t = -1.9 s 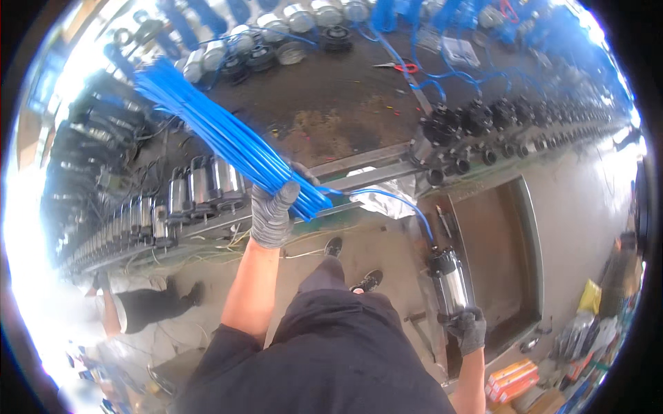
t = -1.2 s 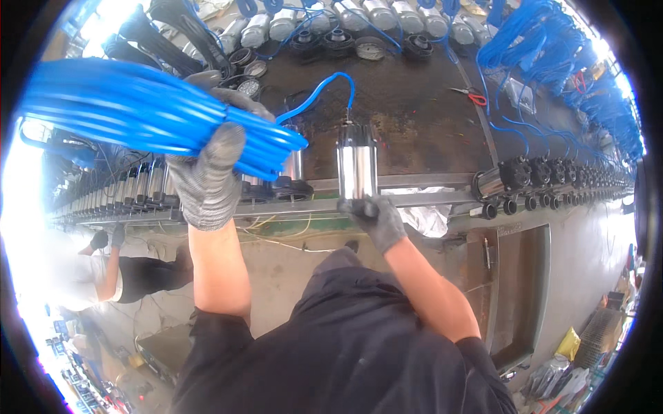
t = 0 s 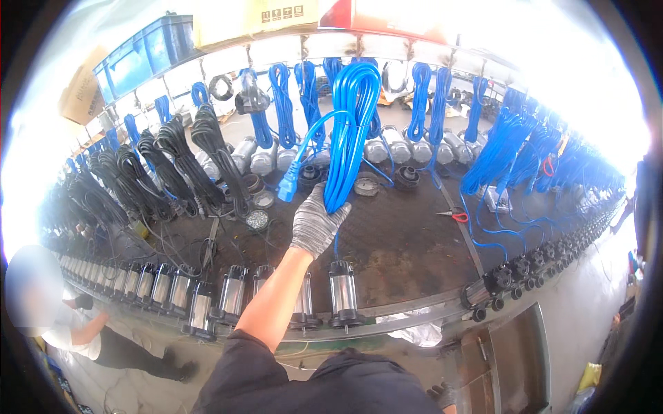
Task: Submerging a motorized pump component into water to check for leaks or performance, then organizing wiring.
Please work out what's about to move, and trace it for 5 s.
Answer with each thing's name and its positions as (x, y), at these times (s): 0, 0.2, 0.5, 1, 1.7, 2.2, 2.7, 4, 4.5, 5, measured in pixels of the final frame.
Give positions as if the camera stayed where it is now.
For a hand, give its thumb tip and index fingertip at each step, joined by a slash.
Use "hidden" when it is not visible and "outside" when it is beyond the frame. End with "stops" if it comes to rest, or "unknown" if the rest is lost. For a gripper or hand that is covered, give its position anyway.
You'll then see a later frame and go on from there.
coiled blue power cable: (350, 135) (358, 144) (314, 128) (302, 139) (302, 145) stops
steel and black pump motor: (489, 285) (489, 285) (489, 285) (489, 285) (489, 285) (489, 285) (496, 286) (480, 395) (472, 407) (469, 408)
coiled blue power cable: (489, 160) (489, 160) (489, 160) (489, 160) (489, 160) (489, 160) (489, 160) (489, 160) (493, 157) (503, 139)
left hand: (350, 207)/(334, 189) (356, 213)/(340, 198) (331, 196)/(312, 179) (312, 193)/(290, 178) (314, 198)/(294, 185) (464, 275)/(459, 270) (501, 253)/(497, 266) (486, 363)/(483, 366) (492, 192)/(472, 174) (509, 191)/(504, 168)
right hand: (447, 381)/(438, 385) (445, 382)/(439, 382) (445, 382)/(439, 383) (434, 386)/(433, 385) outside outside outside outside/(488, 413) outside outside

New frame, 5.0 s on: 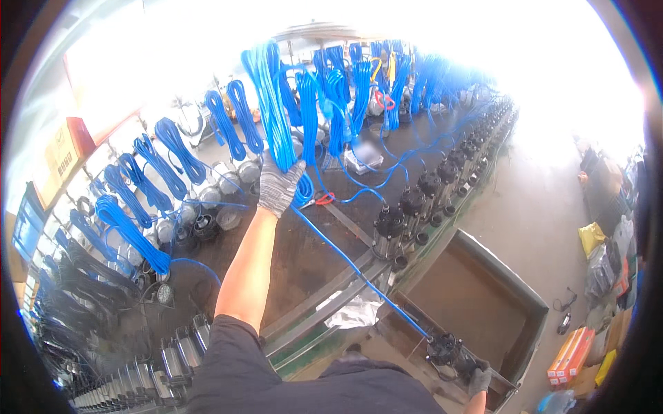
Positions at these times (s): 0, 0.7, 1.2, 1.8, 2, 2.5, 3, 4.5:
steel and black pump motor: (454, 357) (448, 359) (440, 353) (434, 351) (433, 351) (420, 344) (423, 344) (420, 340)
coiled blue power cable: (275, 119) (322, 261) (322, 268) stops
metal shaft fitting with crossbar: hidden hidden hidden hidden hidden (484, 410) (456, 373) (455, 374)
left hand: (301, 164)/(286, 146) (365, 295)/(362, 282) (407, 328)/(405, 324) (410, 335)/(404, 326) (413, 347)/(409, 327) (400, 340)/(393, 318) (403, 341)/(400, 319) (401, 338)/(396, 311)
right hand: (475, 369)/(476, 359) (475, 371)/(474, 362) (472, 365)/(471, 361) (465, 368)/(472, 367) (476, 403)/(479, 407) (485, 403)/(484, 404) (459, 380)/(459, 378) (460, 376)/(453, 375)

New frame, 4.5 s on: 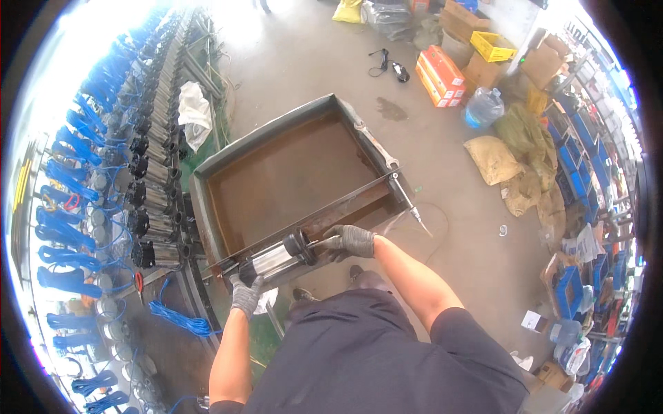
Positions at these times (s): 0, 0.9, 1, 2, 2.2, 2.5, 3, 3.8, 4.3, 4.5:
steel and black pump motor: (275, 259) (275, 258) (275, 258) (281, 258) (285, 254) (290, 250) (282, 255) (292, 248) (286, 253) (286, 253)
coiled blue power cable: (180, 319) (180, 319) (180, 319) (180, 319) (180, 319) (180, 319) (175, 320) (219, 370) stops
metal shaft fitting with crossbar: (321, 243) (323, 241) (323, 240) (323, 241) (329, 239) (334, 233) (331, 234) (341, 227) (337, 232) (336, 234)
left hand: (261, 278)/(237, 270) (260, 278)/(236, 273) (260, 278)/(236, 272) (268, 279)/(240, 274) (271, 275)/(242, 272) (265, 272)/(247, 269) (207, 316)/(198, 315) (235, 351)/(230, 356) (239, 355)/(230, 362) (236, 358)/(228, 365)
right hand: (324, 241)/(325, 242) (327, 221)/(324, 239) (326, 222)/(324, 239) (327, 232)/(333, 244) (331, 224)/(339, 240) (333, 219)/(329, 224) (332, 221)/(335, 231) (340, 219)/(339, 225) (336, 228)/(342, 235) (335, 221)/(342, 232)

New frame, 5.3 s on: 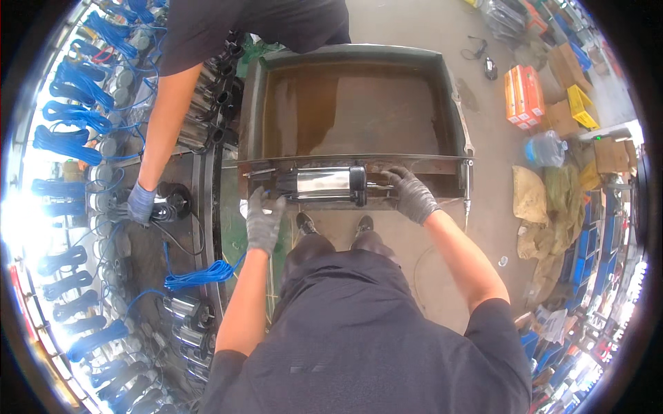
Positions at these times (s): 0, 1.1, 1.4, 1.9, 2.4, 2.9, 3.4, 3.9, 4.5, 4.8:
steel and black pump motor: (323, 184) (318, 182) (317, 183) (317, 182) (318, 184) (317, 184) (325, 184) (340, 181) (348, 180) (348, 182)
ratchet socket wrench: (468, 186) (468, 186) (468, 179) (412, 205) (407, 205) (412, 204) (471, 176) (456, 177) (423, 181) (423, 181)
left hand: (281, 203)/(265, 193) (300, 192)/(273, 177) (300, 194)/(271, 177) (298, 193)/(273, 179) (297, 194)/(275, 179) (297, 192)/(277, 179) (303, 191)/(275, 176) (252, 175)/(249, 175) (259, 167)/(259, 167) (265, 170)/(263, 169)
right hand: (386, 192)/(383, 178) (461, 195)/(473, 195) (459, 158)/(468, 159) (401, 180)/(396, 184) (399, 182)/(396, 184) (403, 184)/(401, 182) (468, 161)/(470, 160) (434, 155)/(441, 152) (361, 163)/(364, 160) (360, 161)/(361, 163)

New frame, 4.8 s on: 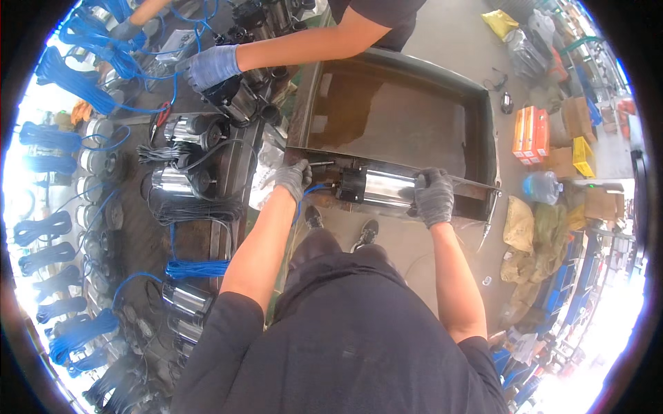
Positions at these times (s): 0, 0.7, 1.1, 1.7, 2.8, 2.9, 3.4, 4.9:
metal tube adapter: (320, 164) (315, 158) (314, 166) (323, 179) (326, 178) (313, 182) (325, 178) (325, 178)
left hand: (306, 159)/(303, 159) (320, 160)/(313, 159) (299, 163)/(303, 165) (308, 173)/(310, 181) (322, 188)/(320, 167) (304, 187)/(305, 173) (312, 176)/(318, 169) (311, 172)/(305, 189)

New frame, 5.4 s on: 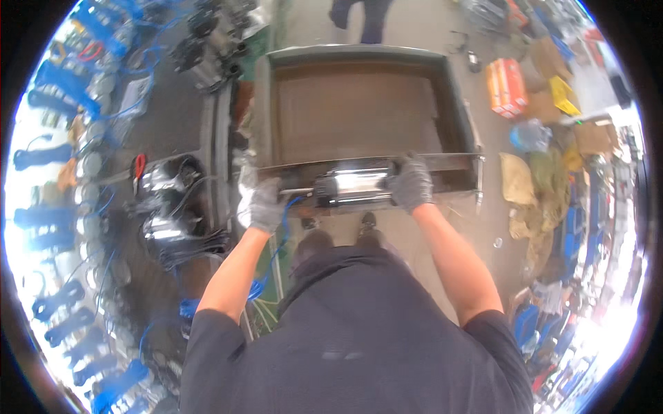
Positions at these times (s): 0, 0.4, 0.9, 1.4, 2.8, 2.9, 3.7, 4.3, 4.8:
ratchet socket wrench: (480, 181) (479, 176) (469, 165) (308, 219) (264, 210) (264, 208) (483, 189) (476, 173) hidden
left hand: (288, 196)/(278, 181) (270, 206)/(252, 187) (298, 202)/(277, 180) (246, 189)/(257, 188) (265, 186)/(271, 196) (264, 183)/(270, 192) (336, 187)/(339, 184) (286, 258)/(282, 256) (290, 217)/(284, 217)
right hand: (389, 168)/(393, 165) (468, 178)/(475, 177) (436, 185)/(437, 183) (345, 211)/(339, 195) (378, 169)/(380, 166) (379, 170)/(382, 165) (485, 216)/(487, 211) (473, 184)/(478, 186) (407, 177)/(408, 163)

